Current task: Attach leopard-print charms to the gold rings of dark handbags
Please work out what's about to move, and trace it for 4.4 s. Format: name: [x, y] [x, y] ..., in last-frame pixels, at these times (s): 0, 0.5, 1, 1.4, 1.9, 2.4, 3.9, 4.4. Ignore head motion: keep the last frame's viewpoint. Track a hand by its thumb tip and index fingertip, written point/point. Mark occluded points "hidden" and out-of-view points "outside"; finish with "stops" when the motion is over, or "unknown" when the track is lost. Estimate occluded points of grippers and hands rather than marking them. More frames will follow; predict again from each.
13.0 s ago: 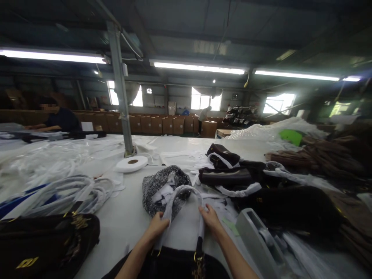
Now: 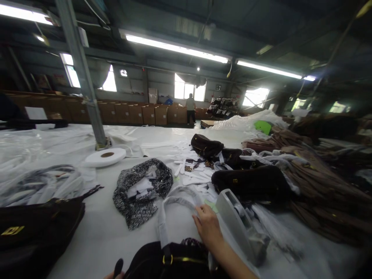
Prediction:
dark handbag with wrapped handles and gold zipper: [171, 262] [168, 267] [169, 276] outside outside outside outside outside
small white wrapping strip: hidden hidden hidden [149, 251] [130, 247] [122, 259] [106, 277] [118, 268]
right hand: [195, 215]/[194, 212] [191, 201]/[193, 201] [185, 199]/[189, 193] [142, 254]/[146, 253] [119, 252]/[130, 248] [116, 256]/[122, 255] outside [119, 261]/[121, 263]

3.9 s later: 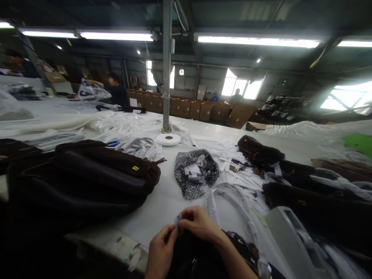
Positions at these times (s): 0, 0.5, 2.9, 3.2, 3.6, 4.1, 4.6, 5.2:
dark handbag with wrapped handles and gold zipper: [212, 257] [216, 257] [198, 236] [212, 252] [213, 254] [214, 256] [221, 258] [213, 257]
small white wrapping strip: [178, 221] [185, 219] [187, 220] [186, 220] [187, 219] [189, 218] [190, 217] [186, 223]
left hand: [179, 227]/[182, 227] [186, 232]/[184, 231] unknown
right hand: [182, 225]/[178, 223] [186, 215]/[187, 217] [186, 222]/[183, 225] [188, 221]/[185, 227] [189, 222]/[185, 227] [191, 221]/[187, 223] [192, 220]/[187, 224] [188, 217]/[188, 224]

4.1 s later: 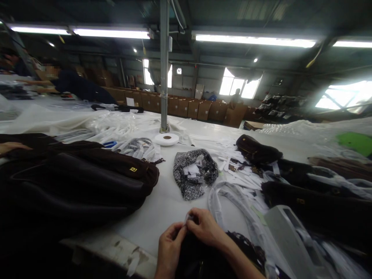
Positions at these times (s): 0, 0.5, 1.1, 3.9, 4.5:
dark handbag with wrapped handles and gold zipper: [215, 257] [222, 259] [214, 258] [240, 275] [221, 265]
piece of clear tape: hidden hidden hidden outside [185, 228]
left hand: [188, 226]/[188, 224] [187, 230]/[187, 227] [186, 228]/[188, 225] [192, 232]/[188, 231] [187, 231]/[190, 233]
right hand: [191, 222]/[187, 225] [192, 221]/[186, 225] [188, 218]/[188, 225] outside [188, 232]/[185, 235]

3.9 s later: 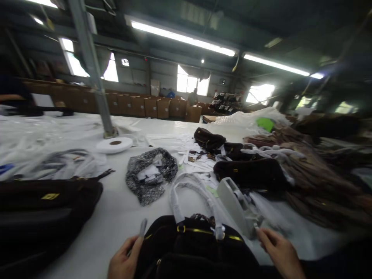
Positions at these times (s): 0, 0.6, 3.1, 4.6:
dark handbag with wrapped handles and gold zipper: [195, 250] [176, 252] [176, 251] [190, 244]
small white wrapping strip: [143, 228] [139, 231] [137, 232] [144, 240]
piece of clear tape: [256, 228] [136, 239] hidden hidden
left hand: [145, 238]/[144, 239] [139, 240]/[144, 240] [139, 242]/[144, 241] [138, 247]/[141, 250]
right hand: [253, 230]/[251, 235] [140, 240]/[137, 246] [138, 242]/[140, 242] [143, 241]/[141, 246]

